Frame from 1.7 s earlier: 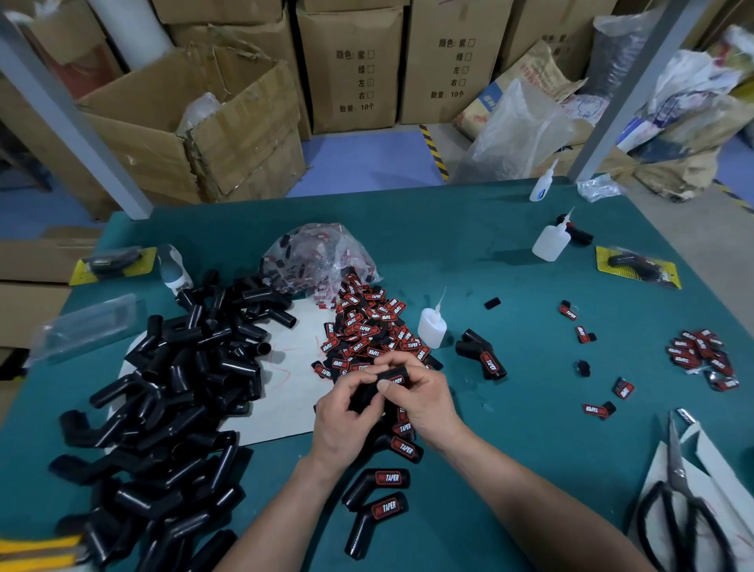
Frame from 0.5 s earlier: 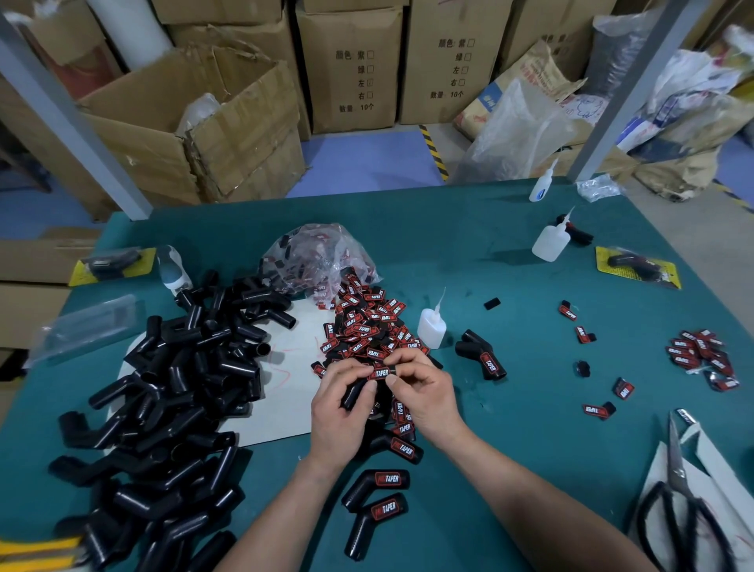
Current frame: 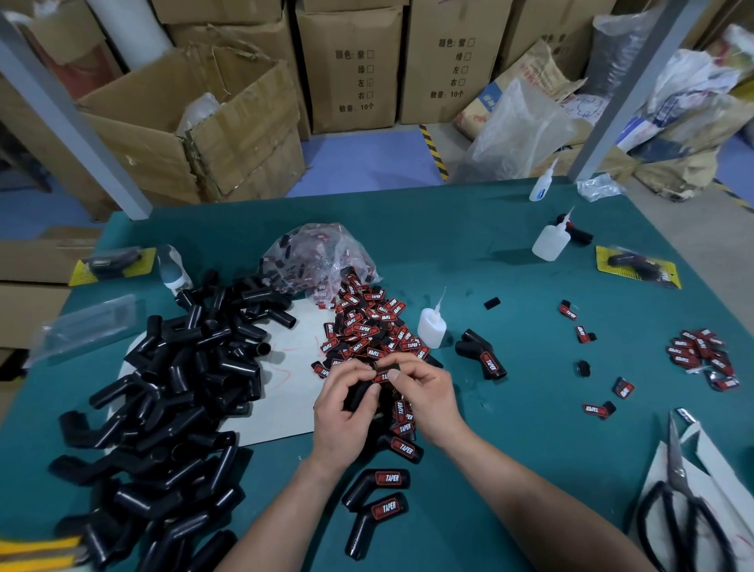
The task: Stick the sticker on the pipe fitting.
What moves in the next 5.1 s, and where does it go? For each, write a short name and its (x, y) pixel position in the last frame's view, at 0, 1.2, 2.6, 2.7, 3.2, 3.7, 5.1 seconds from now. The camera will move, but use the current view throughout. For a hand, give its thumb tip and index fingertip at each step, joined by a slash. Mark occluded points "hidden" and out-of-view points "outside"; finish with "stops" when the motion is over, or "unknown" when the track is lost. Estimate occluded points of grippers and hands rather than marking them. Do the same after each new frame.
right hand: (388, 374)/(395, 392) (383, 382)/(378, 377) (391, 373)/(393, 381) (390, 372)/(391, 380) (382, 381)/(375, 376) stops

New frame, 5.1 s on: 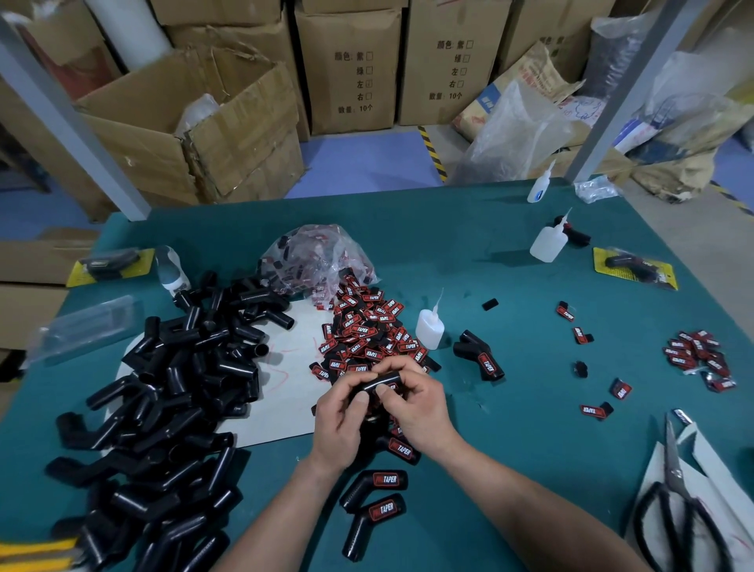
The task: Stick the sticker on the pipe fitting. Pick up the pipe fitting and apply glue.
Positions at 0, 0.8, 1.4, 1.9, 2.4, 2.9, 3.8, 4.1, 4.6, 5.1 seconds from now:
black angled pipe fitting with red sticker: (372, 384) (364, 381) (363, 377) (359, 382) (359, 385) (447, 365) (434, 368) stops
plain black angled pipe fitting: hidden hidden hidden hidden hidden (249, 347) (257, 350) (296, 349) (350, 367) (348, 367)
left hand: (361, 385)/(374, 367) (360, 382)/(363, 373) (367, 378)/(368, 365) (367, 383)/(368, 364) (370, 388)/(368, 365) (351, 380)/(356, 370) (369, 400)/(361, 389) (344, 384)/(353, 383) (346, 367)/(335, 354) (354, 368)/(343, 353)
right hand: (379, 383)/(373, 380) (382, 375)/(377, 380) (385, 372)/(390, 361) (383, 374)/(383, 364) (381, 386)/(378, 366) (464, 365)/(456, 350) (262, 361)/(264, 339) (295, 342)/(308, 341) (384, 377)/(387, 357) (424, 333)/(436, 322)

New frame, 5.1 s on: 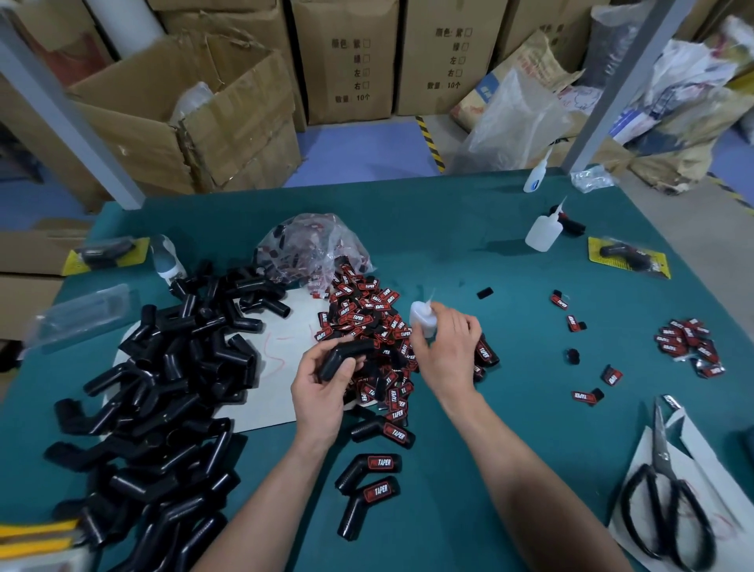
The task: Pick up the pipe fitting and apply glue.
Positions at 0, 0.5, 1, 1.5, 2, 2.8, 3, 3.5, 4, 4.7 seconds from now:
white glue bottle with needle nozzle: (424, 317) (427, 321) (447, 319) (455, 323) (451, 328) stops
right hand: (419, 321)/(430, 310) (418, 329)/(426, 314) (446, 314)/(441, 318) (454, 316)/(446, 324) (448, 322)/(443, 324) stops

